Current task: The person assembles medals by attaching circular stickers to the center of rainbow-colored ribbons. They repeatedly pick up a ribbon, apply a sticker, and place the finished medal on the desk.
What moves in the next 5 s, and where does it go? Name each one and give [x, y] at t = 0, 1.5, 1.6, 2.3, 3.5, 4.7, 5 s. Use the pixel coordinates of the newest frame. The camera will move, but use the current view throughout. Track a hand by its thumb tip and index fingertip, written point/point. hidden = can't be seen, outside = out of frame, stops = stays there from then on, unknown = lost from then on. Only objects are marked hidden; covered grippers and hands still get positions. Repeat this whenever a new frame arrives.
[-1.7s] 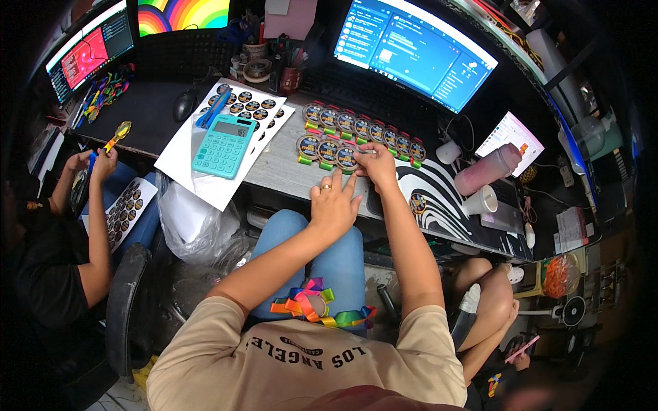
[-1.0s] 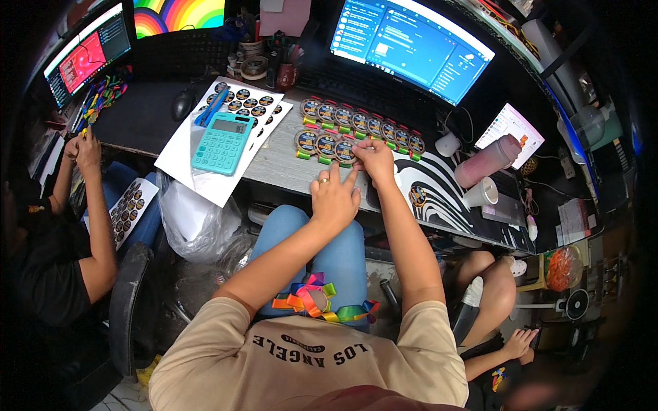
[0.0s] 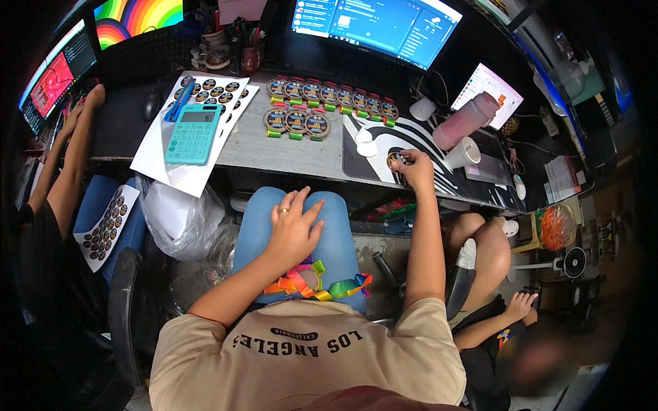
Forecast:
bronze runner-up medal with rainbow ribbon: [307, 279] [307, 279] [307, 279] [307, 279] [308, 278] [291, 244] [310, 281]
round black runner-up sticker: [397, 160] [343, 263] [343, 264] [342, 260] [349, 247] [361, 242] [365, 255]
white sticker backing paper: hidden hidden hidden [327, 247] [351, 239] [364, 257] [368, 262]
left hand: [320, 225]/[321, 202] [324, 250]/[317, 215] [324, 252]/[317, 216] [327, 252]/[316, 211] [308, 278]/[314, 268] [291, 248]/[300, 229] [312, 262]/[335, 262]
right hand: [393, 164]/[402, 153] [346, 251]/[345, 230] [346, 253]/[346, 231] [342, 251]/[341, 230] [348, 245]/[357, 235] [366, 249]/[376, 226] [371, 254]/[377, 245]

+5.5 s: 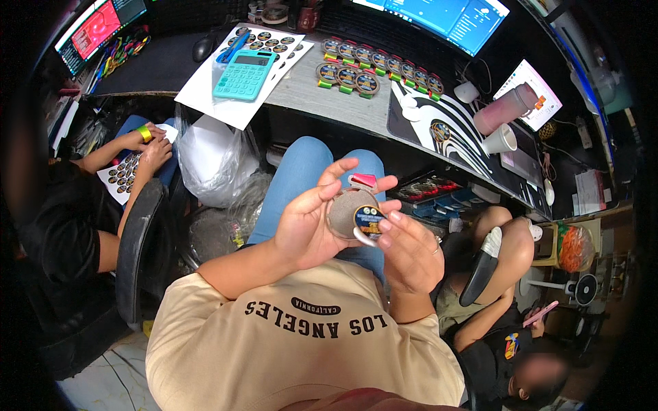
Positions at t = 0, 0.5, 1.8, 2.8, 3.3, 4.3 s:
bronze runner-up medal with rainbow ribbon: [352, 214] [354, 217] [356, 216] [354, 213] [354, 211] [340, 190]
round black runner-up sticker: [369, 221] [357, 219] hidden [354, 213] [352, 214] [341, 192]
white sticker backing paper: [363, 237] [353, 239] hidden hidden hidden [417, 123]
left hand: [334, 175]/[363, 159] [336, 180]/[368, 158] [339, 181]/[371, 160] [341, 176]/[369, 164] [358, 190]/[370, 168] [330, 159]/[352, 153]
right hand: [377, 241]/[379, 235] [362, 242]/[360, 238] unknown

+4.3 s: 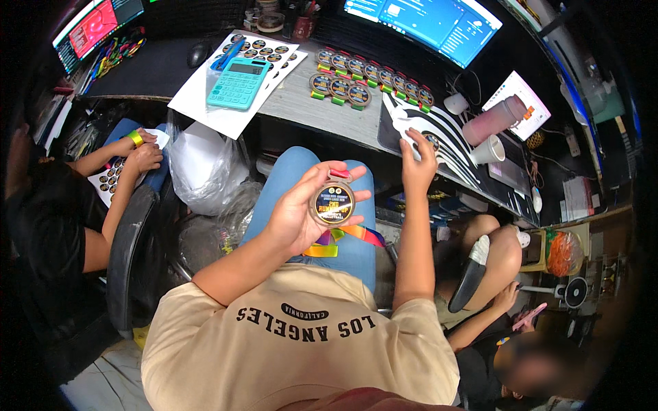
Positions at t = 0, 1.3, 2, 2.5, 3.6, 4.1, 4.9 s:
bronze runner-up medal with rainbow ribbon: [333, 202] [325, 195] [334, 212] [335, 226] [386, 254] [339, 270] [390, 225]
round black runner-up sticker: [333, 203] [325, 195] [335, 214] [335, 228] hidden hidden hidden
left hand: [323, 171]/[344, 165] [304, 151]/[334, 145] [342, 196]/[339, 147] [322, 184]/[338, 151] [444, 171]/[442, 204] [428, 187]/[413, 221] [412, 219]/[393, 258]
right hand: [404, 142]/[409, 133] [383, 207]/[367, 187] [378, 177]/[336, 156] [389, 142]/[346, 136] [509, 98]/[492, 73] [440, 213]/[460, 177] [453, 205]/[460, 198]

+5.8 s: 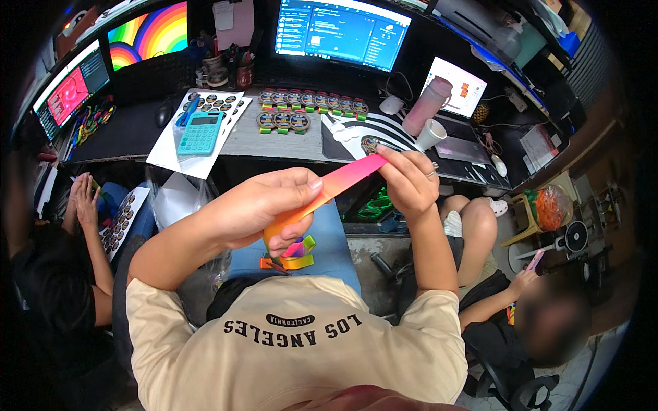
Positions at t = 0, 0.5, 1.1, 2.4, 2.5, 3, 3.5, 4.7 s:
bronze runner-up medal with rainbow ribbon: [308, 200] [293, 232] [287, 229] [330, 208] [327, 205] [315, 224] [316, 194] [356, 118]
round black runner-up sticker: hidden hidden [287, 229] hidden hidden [315, 225] [316, 195] [356, 118]
left hand: [321, 175]/[321, 204] [327, 158]/[336, 135] [343, 143]/[342, 117] [311, 192]/[339, 181] [314, 192]/[338, 192] [309, 198]/[329, 193] [320, 193]/[324, 155] [358, 160]/[353, 137]
right hand: [383, 165]/[383, 163] [340, 189]/[328, 180] [309, 226]/[310, 212] [333, 203]/[325, 197] [346, 195]/[344, 182] [354, 190]/[344, 179] [338, 194]/[345, 163] [369, 128]/[380, 122]

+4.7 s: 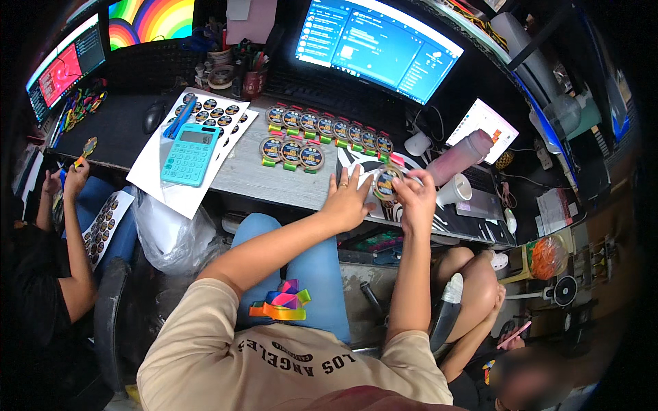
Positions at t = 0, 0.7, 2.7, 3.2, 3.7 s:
bronze runner-up medal with rainbow ribbon: [387, 184] [332, 160] [329, 165] stops
round black runner-up sticker: [387, 184] [332, 160] [329, 165] stops
round black sticker: hidden hidden [390, 196] [394, 189] [409, 192]
left hand: [372, 209]/[371, 181] [341, 207]/[338, 184] [316, 243]/[319, 221] [273, 291]/[272, 280] [297, 295]/[298, 289]
right hand: [394, 181]/[407, 175] [337, 158]/[344, 151] [391, 199]/[400, 189] [395, 196]/[406, 188] [410, 198]/[419, 192]

